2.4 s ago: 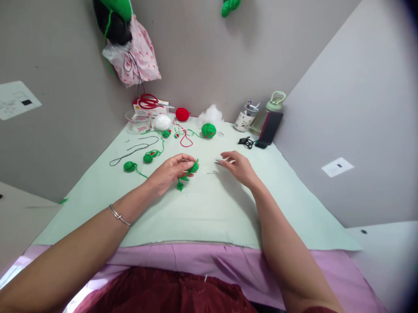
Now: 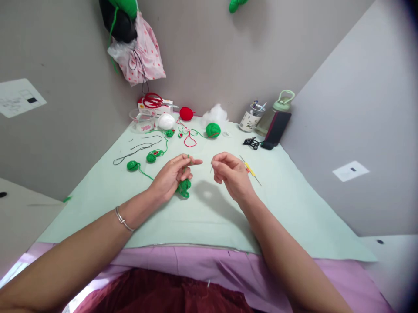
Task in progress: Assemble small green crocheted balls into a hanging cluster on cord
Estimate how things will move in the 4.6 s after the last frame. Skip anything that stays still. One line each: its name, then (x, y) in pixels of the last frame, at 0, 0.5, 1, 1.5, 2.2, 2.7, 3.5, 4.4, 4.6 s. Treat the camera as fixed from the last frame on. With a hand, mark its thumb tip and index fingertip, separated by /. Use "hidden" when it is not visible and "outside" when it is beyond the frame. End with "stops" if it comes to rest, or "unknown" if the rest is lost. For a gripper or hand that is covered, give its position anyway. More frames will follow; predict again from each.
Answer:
metal yarn needle: (212, 170) (206, 166) (203, 165) (203, 165) (203, 166) (200, 166) (202, 167) (202, 170) (205, 170)
left hand: (193, 160)/(194, 164) (202, 168)/(203, 169) (196, 171)/(209, 169) (196, 171)/(208, 163) (197, 171)/(208, 161) (196, 173)/(205, 162) (195, 173)/(207, 166) (193, 177)/(205, 170) (191, 178)/(205, 170)
right hand: (212, 163)/(214, 165) (208, 166)/(210, 168) (207, 168)/(203, 168) (207, 169)/(201, 169) (207, 169)/(202, 170) (204, 171)/(200, 173) (205, 170)/(201, 173) (207, 172)/(205, 177) (207, 172)/(206, 176)

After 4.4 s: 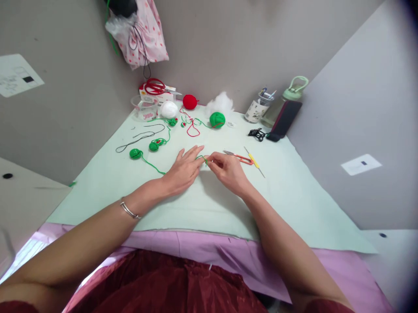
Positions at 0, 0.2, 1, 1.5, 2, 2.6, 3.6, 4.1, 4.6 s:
green crocheted ball cluster: hidden hidden (188, 172) (188, 172) (188, 172) (189, 170) (201, 157) (198, 155) (198, 152)
metal yarn needle: (206, 159) (209, 159) (204, 157) (203, 158) (206, 154) (209, 154) (210, 154) (225, 145) (208, 154)
left hand: (196, 166)/(209, 159) (194, 167)/(209, 159) (203, 157)/(201, 157) (202, 156)/(200, 158) (197, 157)/(194, 160) (195, 153)/(192, 158) (206, 163)/(205, 156) (204, 162)/(204, 153) (201, 158)/(201, 149)
right hand: (211, 161)/(209, 166) (211, 162)/(209, 166) (207, 161)/(205, 164) (206, 160)/(205, 163) (209, 159)/(207, 162) (209, 157)/(209, 161) (211, 154)/(212, 157) (231, 141)/(233, 146) (212, 155)/(209, 158)

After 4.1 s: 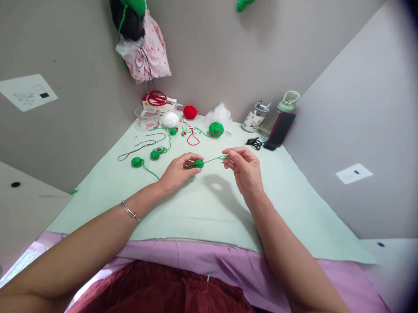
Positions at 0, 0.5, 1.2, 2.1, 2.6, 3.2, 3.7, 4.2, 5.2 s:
green crocheted ball cluster: (198, 164) (198, 161) (200, 164) (200, 164) (202, 165) (201, 167) (206, 174) (204, 178) (199, 163)
metal yarn needle: (223, 155) (208, 164) (206, 165) (208, 167) (209, 167) (208, 165) (216, 165) (224, 161) (210, 161)
left hand: (204, 171)/(204, 162) (201, 167)/(200, 158) (204, 167)/(203, 159) (208, 168)/(201, 161) (207, 167)/(201, 163) (207, 170)/(203, 164) (213, 178)/(210, 173) (213, 182)/(212, 176) (203, 165)/(204, 158)
right hand: (230, 152)/(231, 156) (211, 165)/(208, 167) (207, 169)/(205, 173) (207, 168)/(206, 173) (207, 167)/(208, 173) (212, 166)/(209, 162) (219, 160)/(221, 162) (229, 151)/(230, 156) (217, 165)/(212, 166)

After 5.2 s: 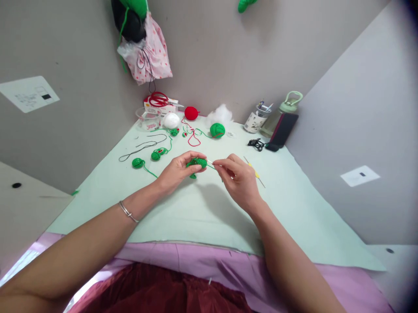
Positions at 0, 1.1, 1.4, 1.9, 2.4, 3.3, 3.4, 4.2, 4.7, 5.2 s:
green crocheted ball cluster: (199, 164) (200, 167) (199, 167) (199, 167) (198, 169) (209, 187) (209, 190) (196, 170) (195, 164) (197, 167)
orange thread snips: (242, 169) (242, 169) (242, 169) (242, 169) (242, 169) hidden hidden (235, 165) (224, 165) (216, 167)
metal yarn needle: (210, 163) (209, 167) (209, 168) (209, 167) (206, 164) (221, 162) (223, 161) (218, 163) stops
left hand: (204, 166)/(205, 159) (205, 171)/(204, 161) (204, 170)/(204, 161) (205, 170)/(204, 162) (207, 173)/(206, 164) (216, 190)/(216, 188) (216, 192)/(216, 192) (201, 164)/(206, 161) (200, 164)/(204, 154) (203, 168)/(207, 156)
right hand: (218, 166)/(213, 168) (209, 170)/(209, 172) (210, 170)/(208, 172) (208, 169)/(208, 172) (211, 170)/(207, 166) (222, 157)/(228, 164) (225, 155)/(232, 163) (239, 168)/(235, 165) (223, 162)/(217, 167) (212, 168)/(206, 168)

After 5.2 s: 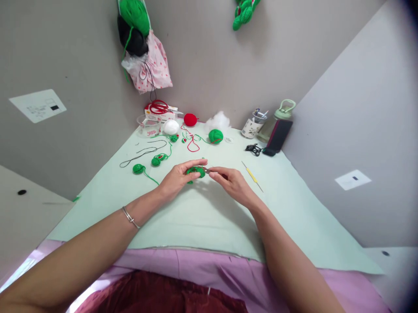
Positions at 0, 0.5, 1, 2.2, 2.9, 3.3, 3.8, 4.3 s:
green crocheted ball cluster: (197, 173) (198, 175) (199, 176) (205, 173) (200, 190) stops
orange thread snips: (214, 173) (214, 174) (214, 174) (223, 172) (212, 185) stops
short green yarn offcut: hidden hidden hidden hidden (208, 173) (204, 163) (224, 162) (270, 165)
left hand: (202, 174)/(206, 161) (203, 175)/(208, 163) (204, 176)/(209, 164) (203, 173)/(198, 173) (203, 170)/(202, 176) (197, 163)/(197, 166) (194, 166)/(195, 163) (165, 161)/(166, 160)
right hand: (211, 173)/(205, 173) (210, 174)/(205, 175) (211, 174)/(208, 181) (212, 171)/(206, 172) (210, 176)/(207, 160) (235, 160)/(229, 159) (232, 163)/(228, 162) (221, 170)/(216, 164)

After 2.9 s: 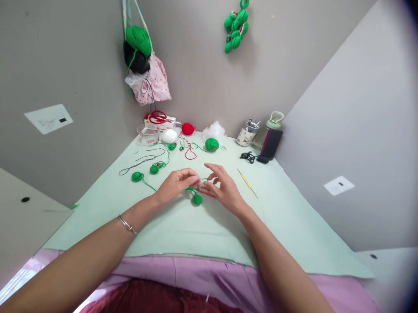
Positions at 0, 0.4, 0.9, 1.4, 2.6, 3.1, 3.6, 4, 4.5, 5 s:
metal yarn needle: (213, 175) (213, 175) (213, 175) hidden hidden hidden (198, 177) (210, 178) (204, 175) (199, 177)
short green yarn offcut: (203, 179) (200, 171) (219, 169) (261, 172) stops
small green and red crocheted piece with tail: (160, 164) (160, 164) (160, 164) (161, 165) (176, 169) (185, 191) (190, 189) (187, 189) hidden hidden
left hand: (200, 177)/(198, 183) (194, 170)/(194, 173) (191, 173)/(192, 170) (163, 169)/(164, 167) (180, 159)/(179, 165) (179, 163)/(177, 162) (199, 173)/(201, 185) (195, 171)/(198, 175) (198, 177)/(204, 168) (196, 179)/(204, 168)
right hand: (206, 183)/(203, 167) (229, 167)/(224, 167) (226, 170)/(223, 169) (217, 177)/(213, 171) (210, 174)/(210, 178) (214, 170)/(213, 174) (200, 179)/(200, 182) (211, 172)/(210, 174) (206, 175)/(206, 177) (205, 181)/(199, 180)

